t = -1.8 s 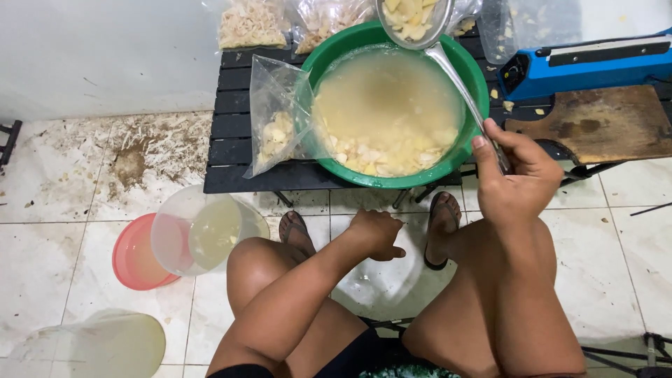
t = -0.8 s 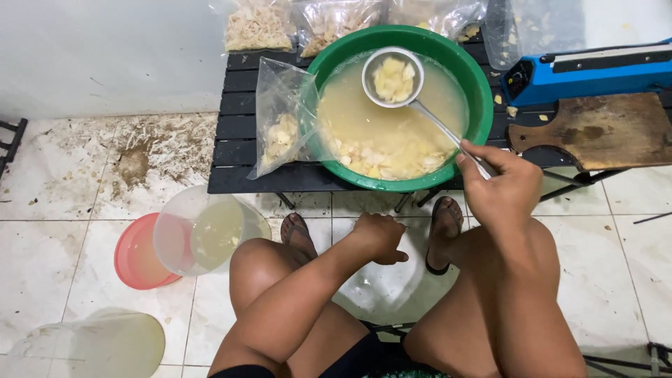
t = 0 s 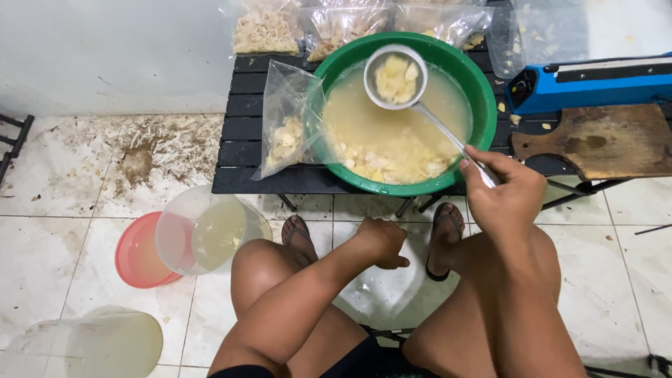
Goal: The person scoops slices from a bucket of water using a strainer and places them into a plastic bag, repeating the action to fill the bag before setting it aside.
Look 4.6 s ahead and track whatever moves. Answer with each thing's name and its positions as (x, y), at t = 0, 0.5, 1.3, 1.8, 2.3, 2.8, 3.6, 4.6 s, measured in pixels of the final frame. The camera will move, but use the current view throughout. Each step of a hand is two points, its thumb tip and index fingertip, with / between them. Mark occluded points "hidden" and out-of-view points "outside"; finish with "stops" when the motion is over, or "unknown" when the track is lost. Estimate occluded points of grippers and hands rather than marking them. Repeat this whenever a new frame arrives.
metal strainer ladle: (418, 106) (429, 83) (444, 76) (447, 70) (431, 93) (427, 106) (430, 102) (432, 84)
open clear plastic bag of slices: (290, 120) (290, 120) (290, 120) (290, 120) (290, 120) (290, 120) (287, 101) (289, 104)
scoop of pale yellow slices: (396, 80) (408, 42) (424, 30) (423, 28) (409, 52) (405, 80) (408, 78) (409, 49)
left hand: (410, 266)/(400, 240) (406, 265)/(399, 243) (411, 270)/(395, 250) (408, 265)/(399, 242) (414, 261)/(407, 237) (310, 143)/(305, 137) (279, 130)/(282, 130) (286, 138)/(286, 140)
right hand: (466, 161)/(470, 147) (476, 155)/(479, 142) (480, 152)/(488, 142) (491, 154)/(502, 148) (481, 156)/(487, 147) (479, 157)/(480, 149) (477, 154)/(480, 148) (476, 152)/(481, 143)

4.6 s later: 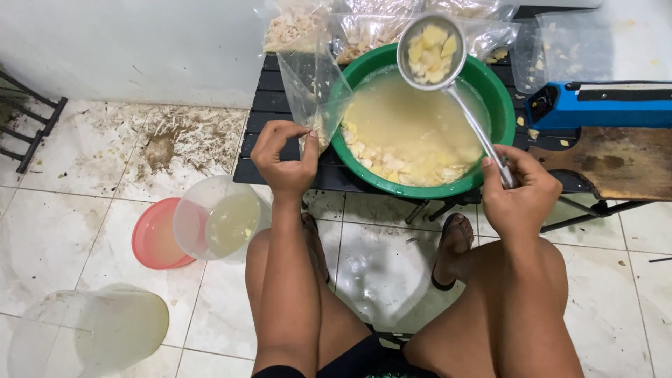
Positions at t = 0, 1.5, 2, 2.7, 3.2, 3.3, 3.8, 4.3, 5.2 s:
metal strainer ladle: (450, 89) (337, 81) (288, 89) (295, 93) (305, 90) (309, 83) (308, 122) (328, 140) (317, 141)
open clear plastic bag of slices: (313, 100) (282, 110) (285, 104) (274, 104) (279, 97) (276, 94) (279, 118) (294, 134) (295, 139)
scoop of pale yellow slices: (430, 55) (320, 57) hidden hidden hidden hidden hidden hidden hidden
left hand: (309, 131)/(308, 133) (292, 128)/(294, 137) (273, 120)/(279, 116) (254, 120)/(260, 117) (253, 99)/(257, 96) (244, 90)/(255, 85) (262, 130)/(262, 131) (292, 162)/(292, 159) (290, 170)/(290, 163)
right hand: (489, 158)/(494, 149) (439, 123)/(445, 106) (413, 73)/(399, 88) (411, 73)/(396, 77) (414, 97)/(401, 91) (412, 100)/(403, 92) (397, 143)/(388, 137) (412, 182)/(397, 172) (423, 179)/(395, 173)

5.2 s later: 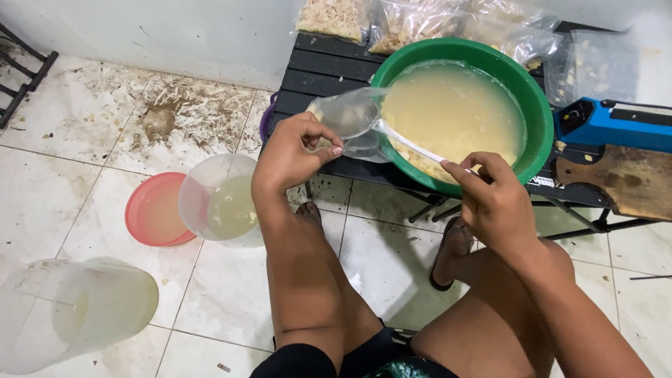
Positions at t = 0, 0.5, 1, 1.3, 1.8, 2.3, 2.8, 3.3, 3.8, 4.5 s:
metal strainer ladle: (380, 126) (384, 133) (420, 105) (479, 98) (475, 131) (471, 134) (444, 124) stops
open clear plastic bag of slices: (350, 122) (349, 124) (347, 104) (341, 103) (344, 99) (339, 98) (332, 92) (316, 90) (320, 89) (328, 89)
left hand: (339, 154)/(340, 147) (337, 150)/(339, 144) (321, 126)/(322, 124) (314, 116)/(316, 114) (314, 112)/(316, 113) (305, 109)/(308, 111) (293, 105)/(297, 107) (272, 94)/(273, 93) (267, 86)/(264, 84) (274, 79)/(270, 76)
right hand: (473, 178)/(446, 169) (479, 174)/(450, 165) (521, 165)/(495, 150) (547, 170)/(535, 156) (532, 182)/(529, 169) (522, 175)/(536, 164) (407, 72)/(398, 56) (354, 82)/(343, 70) (374, 46)/(375, 42) (393, 60)/(394, 56)

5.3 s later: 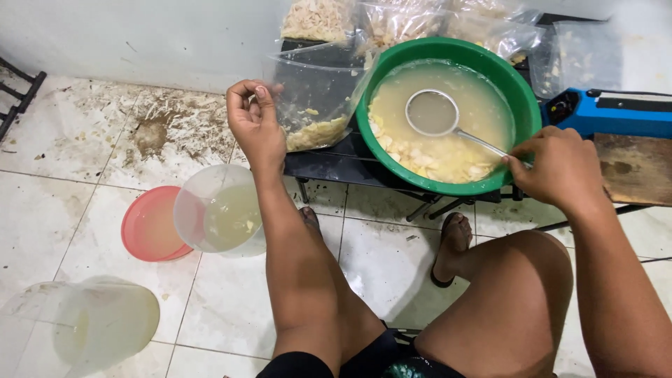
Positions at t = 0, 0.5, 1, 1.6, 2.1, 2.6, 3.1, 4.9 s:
metal strainer ladle: (458, 130) (476, 82) (477, 97) (476, 106) (485, 101) (488, 83) (480, 77) (362, 20)
right hand: (506, 160)/(512, 157) (531, 130)/(533, 130) (522, 137)/(525, 131) (524, 140)/(524, 134) (535, 137)/(535, 133) (546, 135)/(545, 129) (541, 117)/(542, 117) outside

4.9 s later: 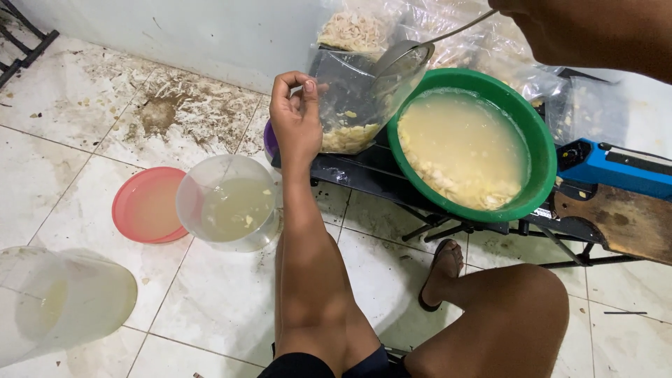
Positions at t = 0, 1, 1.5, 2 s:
metal strainer ladle: (428, 44) (398, 62) (383, 76) (370, 89)
right hand: (612, 39)/(596, 34) (468, 17)/(468, 20) unknown

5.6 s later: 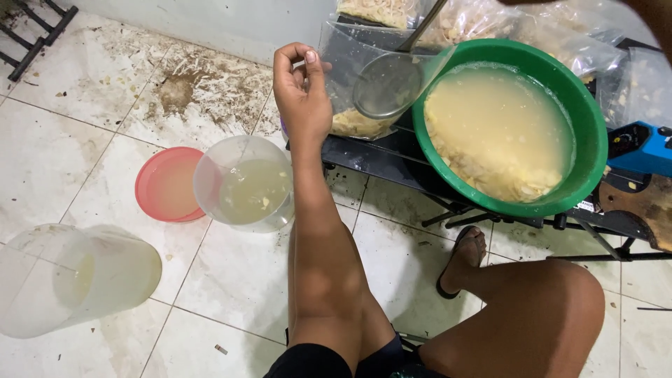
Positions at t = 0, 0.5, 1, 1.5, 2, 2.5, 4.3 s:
metal strainer ladle: hidden hidden outside (561, 123) (539, 144) (589, 143) (589, 143)
left hand: (311, 54)/(312, 55) (311, 54)/(312, 54) (310, 54)/(311, 55) (314, 55)/(313, 55) (313, 55)/(311, 57) (322, 54)/(321, 56) (288, 120)/(323, 102)

